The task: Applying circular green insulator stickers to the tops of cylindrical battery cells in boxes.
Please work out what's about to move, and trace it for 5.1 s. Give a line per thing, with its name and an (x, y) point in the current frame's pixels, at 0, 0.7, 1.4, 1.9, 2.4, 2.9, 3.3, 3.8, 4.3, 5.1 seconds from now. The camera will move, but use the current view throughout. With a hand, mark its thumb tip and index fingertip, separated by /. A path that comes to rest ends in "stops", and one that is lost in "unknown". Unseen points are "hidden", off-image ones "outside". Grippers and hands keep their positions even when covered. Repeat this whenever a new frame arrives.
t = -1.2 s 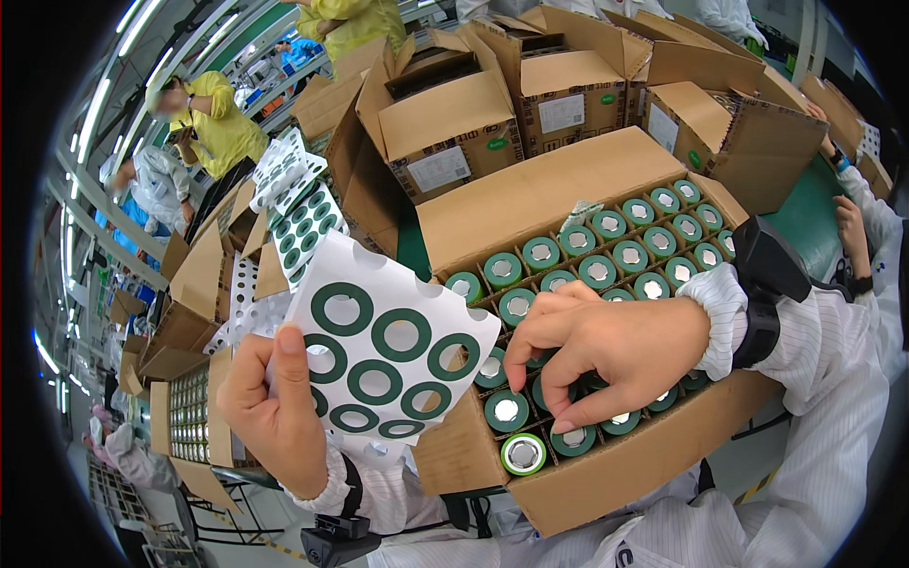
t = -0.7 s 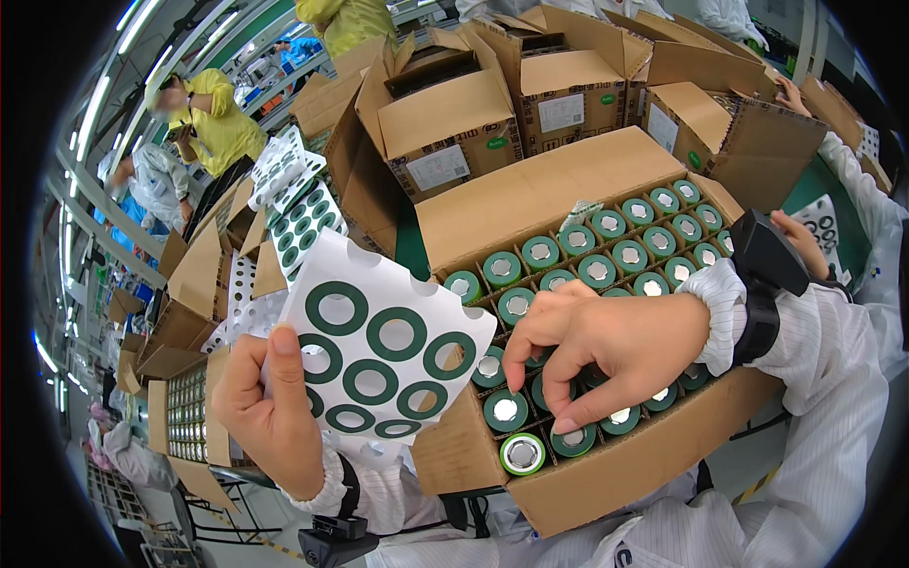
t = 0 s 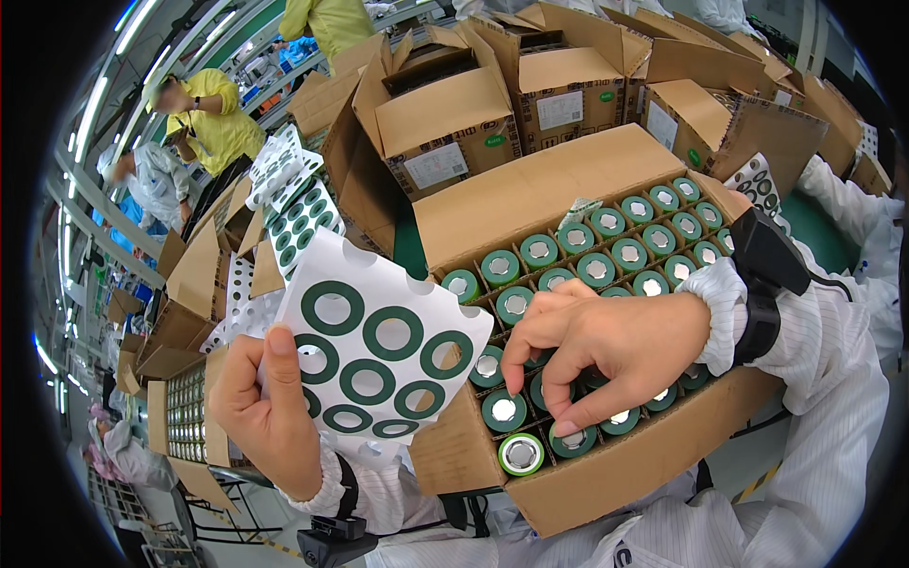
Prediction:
white sheet of green ring stickers: (372, 346) (369, 344) (367, 344) (364, 346) (369, 345) (375, 349) (439, 337) (444, 324) (455, 322) (430, 299)
green ring insulator sticker: (446, 354) (444, 353) (441, 351) (439, 352) (444, 351) (450, 355) (517, 330) (544, 281) (551, 267) (528, 276)
left hand: (272, 328)/(283, 374) (270, 328)/(283, 370) (267, 327)/(281, 372) (264, 330)/(276, 374) (266, 329)/(278, 374) (275, 330)/(285, 379) (352, 317)/(340, 394) (383, 337)/(350, 364) (459, 398)/(367, 300) (356, 317)/(340, 346)

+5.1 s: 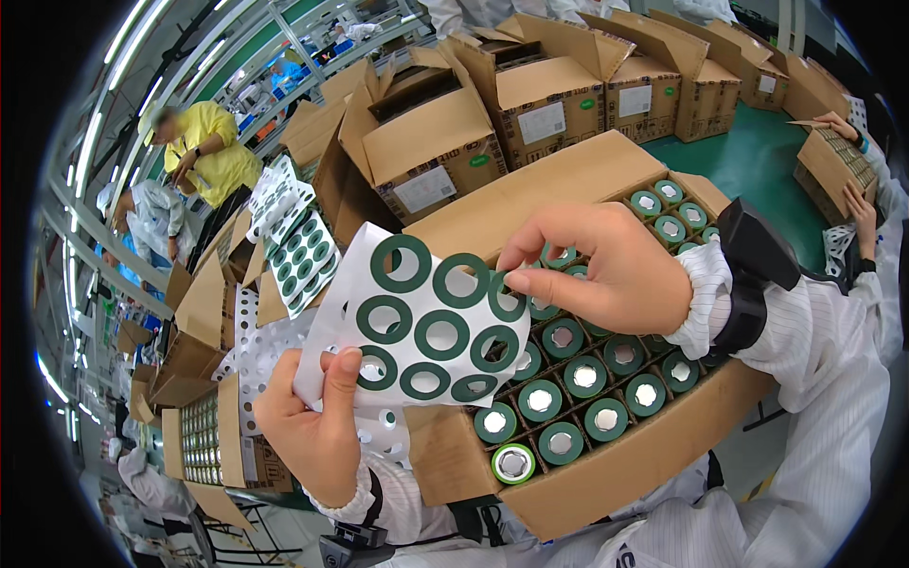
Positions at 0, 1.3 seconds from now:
white sheet of green ring stickers: (415, 324) (273, 330)
green ring insulator sticker: (507, 295) (515, 466)
left hand: (349, 344)/(337, 370) (207, 376)/(222, 393)
right hand: (526, 286)/(521, 267) (525, 455)/(527, 448)

